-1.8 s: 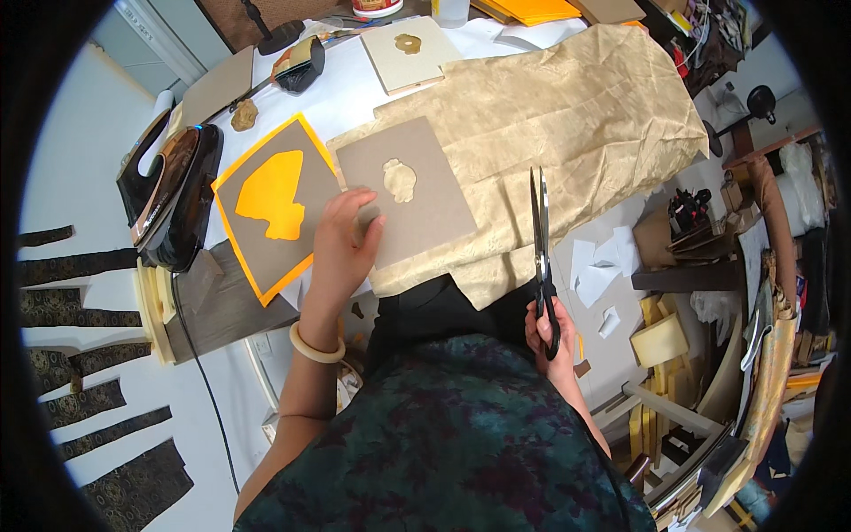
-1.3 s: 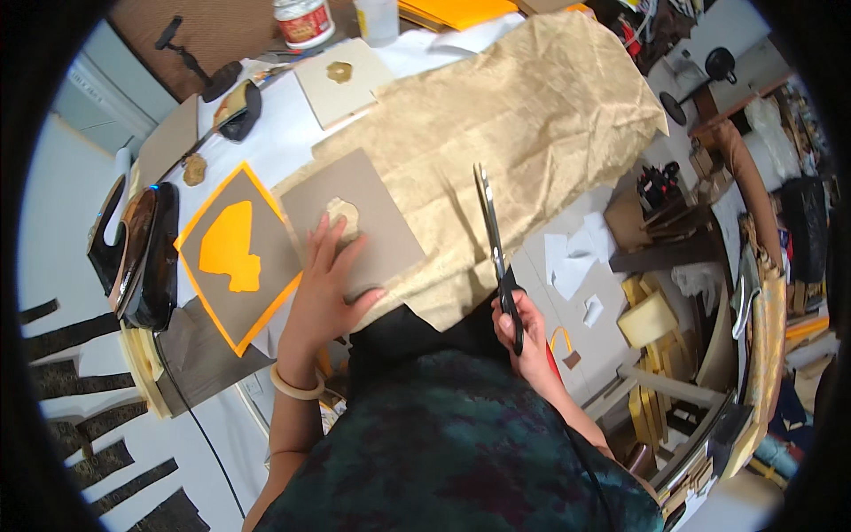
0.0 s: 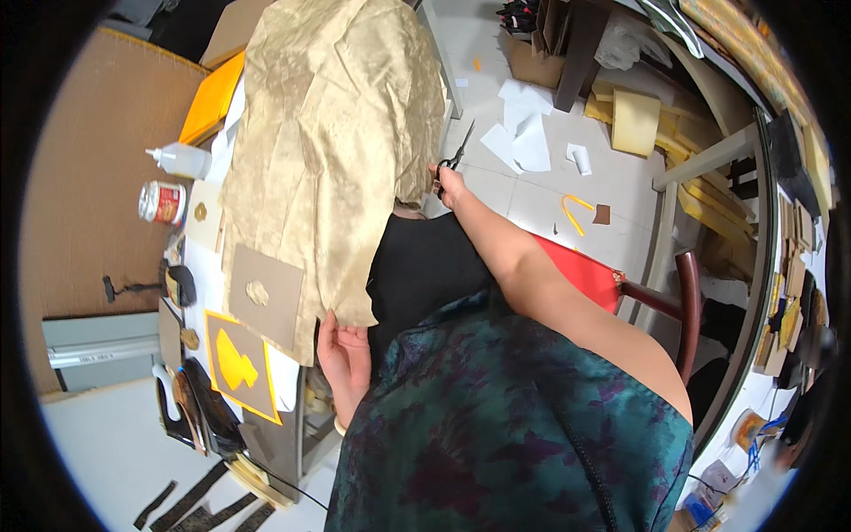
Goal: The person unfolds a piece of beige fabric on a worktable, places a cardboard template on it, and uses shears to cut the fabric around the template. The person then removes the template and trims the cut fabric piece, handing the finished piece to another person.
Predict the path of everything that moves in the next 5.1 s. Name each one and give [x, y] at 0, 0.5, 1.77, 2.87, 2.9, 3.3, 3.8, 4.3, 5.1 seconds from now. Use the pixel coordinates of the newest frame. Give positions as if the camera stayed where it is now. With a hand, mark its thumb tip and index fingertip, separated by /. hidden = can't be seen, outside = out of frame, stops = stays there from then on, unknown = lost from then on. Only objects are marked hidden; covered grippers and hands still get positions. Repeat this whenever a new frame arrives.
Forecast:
black-handled shears: [455, 160] [536, 132] [255, 244] [267, 103] [268, 99] [264, 121] [221, 70] [211, 50] outside
grey cardboard template with small cutout: [265, 295] [265, 295] [266, 295] [236, 173] [239, 171] [266, 190] [209, 144] [212, 106] [245, 62]
large beige fabric: [339, 146] [362, 149] [310, 140] [248, 278] [251, 276] [259, 257] [250, 262] [235, 226] [222, 229]
white paper sheet: [213, 286] [213, 286] [213, 286] [213, 286] [213, 286] [213, 286] [213, 286] [213, 286] [254, 310]
left hand: [329, 314]/[334, 304] [339, 311]/[339, 300] [231, 294]/[231, 304] [158, 303]/[151, 301] [174, 299]/[163, 296] [234, 291]/[222, 288] [173, 286]/[174, 289] [159, 252]/[159, 257] [325, 277]/[323, 248]
right hand: [428, 167]/[434, 172] [501, 157]/[516, 156] [291, 277]/[286, 241] [272, 148]/[283, 131] [271, 147]/[283, 130] [289, 161]/[299, 139] [237, 101]/[239, 94] [211, 65]/[210, 52] [303, 23]/[315, 14]

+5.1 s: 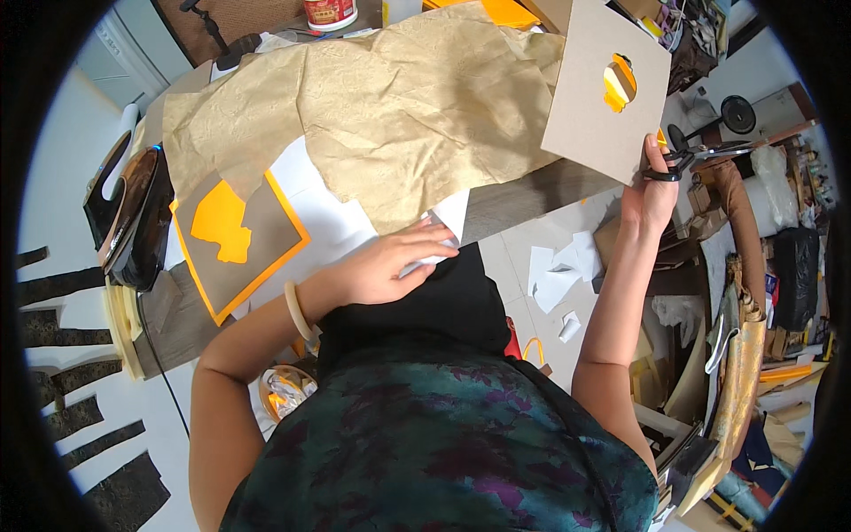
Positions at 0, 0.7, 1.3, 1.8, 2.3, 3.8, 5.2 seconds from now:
black-handled shears: [701, 154] [712, 183] [475, 103] [476, 105] [450, 115] [530, 268] [517, 256]
grey cardboard template with small cutout: [608, 90] [636, 109] [386, 153] [409, 162] [405, 174] [404, 176] hidden
large beige fabric: [386, 113] [393, 106] [375, 99] stops
white paper sheet: [339, 226] [395, 268] stops
left hand: [421, 270]/[449, 252] [462, 194]/[473, 161] [333, 174]/[307, 155] [324, 162]/[297, 135] [338, 168]/[320, 136] [394, 242]/[389, 191] unknown
right hand: [650, 136]/[658, 144] [674, 160]/[680, 168] [440, 141]/[459, 137] [450, 149]/[473, 146] [449, 166]/[469, 157] [547, 308]/[537, 301] [531, 300]/[523, 296]

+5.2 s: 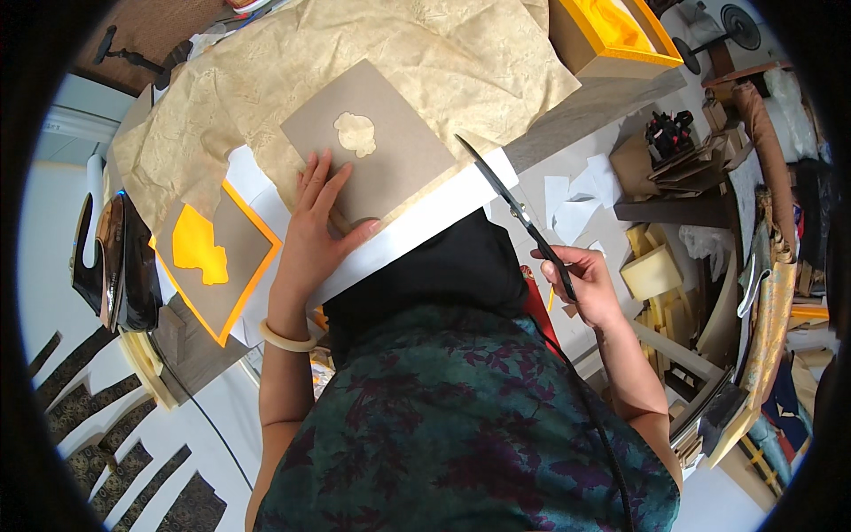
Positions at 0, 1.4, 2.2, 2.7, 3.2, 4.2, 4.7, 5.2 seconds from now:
black-handled shears: [520, 214] [497, 183] [476, 152] [460, 134] [440, 116] [451, 28] [449, 15] [448, 13]
right hand: [541, 266]/[532, 260] [520, 234]/[511, 228] [496, 188]/[492, 196] [481, 170]/[484, 184] [462, 143]/[469, 166] [493, 32]/[496, 40] [492, 16]/[484, 11] [496, 12]/[478, 7]

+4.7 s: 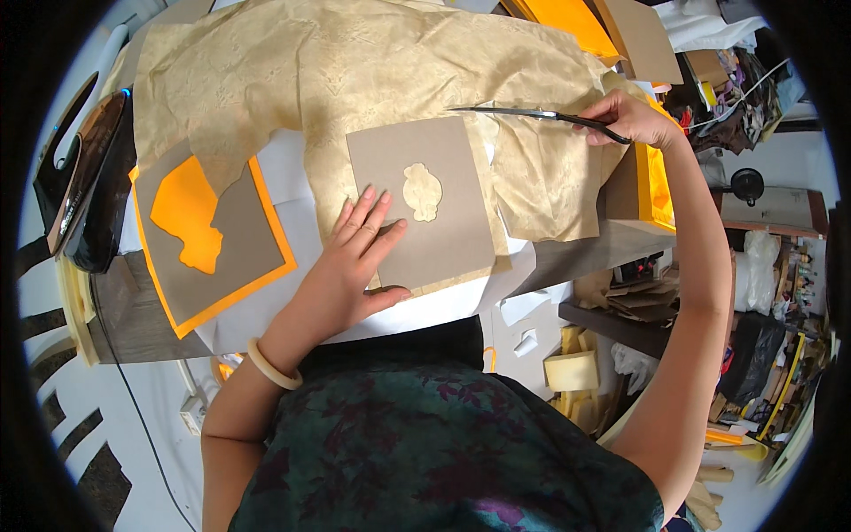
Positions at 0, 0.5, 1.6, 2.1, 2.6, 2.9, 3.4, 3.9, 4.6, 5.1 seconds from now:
black-handled shears: [548, 116] [544, 110] [512, 106] [499, 105] [477, 107] [458, 105] [440, 105] [416, 107] stops
right hand: [584, 144]/[576, 129] [584, 136]/[571, 119] [557, 133]/[543, 114] [545, 133]/[530, 113] [525, 134]/[510, 114] [505, 127]/[496, 114] [487, 127]/[474, 111] [466, 127]/[452, 111] [461, 124]/[449, 110] [468, 129]/[455, 112]

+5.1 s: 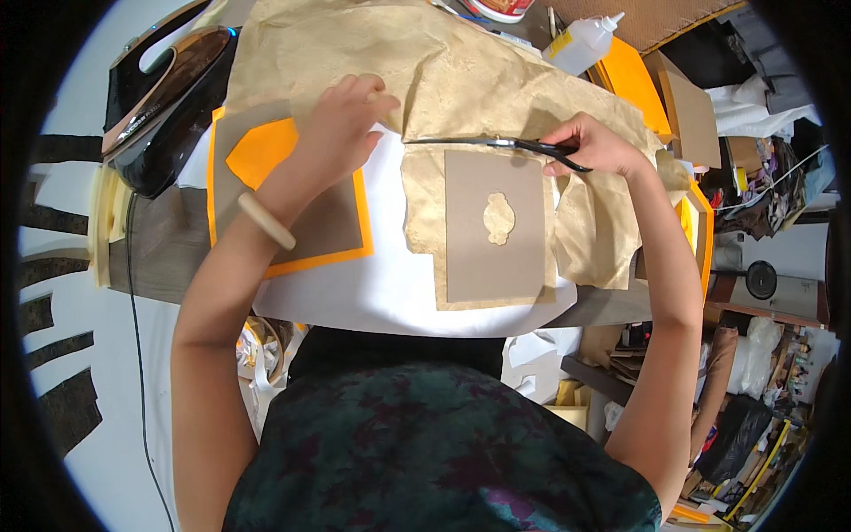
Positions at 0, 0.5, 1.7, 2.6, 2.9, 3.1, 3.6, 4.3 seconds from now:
black-handled shears: [503, 142] [495, 143] [452, 342] [440, 315] [438, 315] [440, 308] [439, 285] [439, 277]
left hand: [378, 123]/[386, 107] [355, 96]/[353, 92] [383, 258]/[407, 241] [368, 259]/[408, 241] [369, 260]/[407, 241] stops
right hand: [545, 174]/[535, 157] [538, 173]/[527, 155] [456, 390]/[442, 381] [442, 365]/[426, 354] [438, 363]/[423, 354] [441, 356]/[425, 349] [444, 332]/[423, 335] [447, 324]/[427, 325]

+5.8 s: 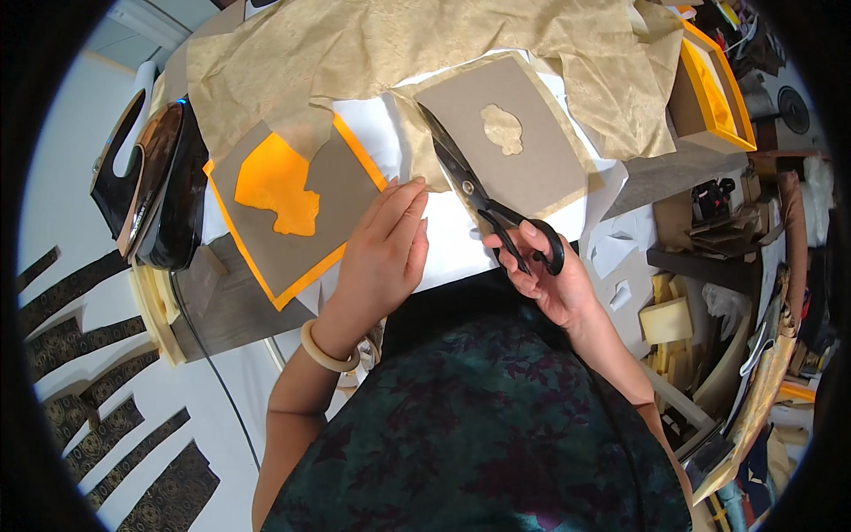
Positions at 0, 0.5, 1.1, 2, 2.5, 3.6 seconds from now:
black-handled shears: [476, 194] [475, 195] [462, 174] [437, 201] [395, 232] [330, 203]
small beige fabric scrap: [423, 149] [418, 152] [418, 152] [323, 252] hidden hidden
left hand: [420, 228]/[427, 195] [432, 233]/[439, 201] [438, 236]/[442, 206] [305, 300]/[291, 295] [329, 365]/[325, 361] [462, 157]/[418, 139]
right hand: [524, 218]/[492, 242] [508, 225]/[485, 244] [491, 202]/[473, 224] [479, 256]/[471, 237] [441, 271]/[429, 244] [560, 173]/[568, 151]

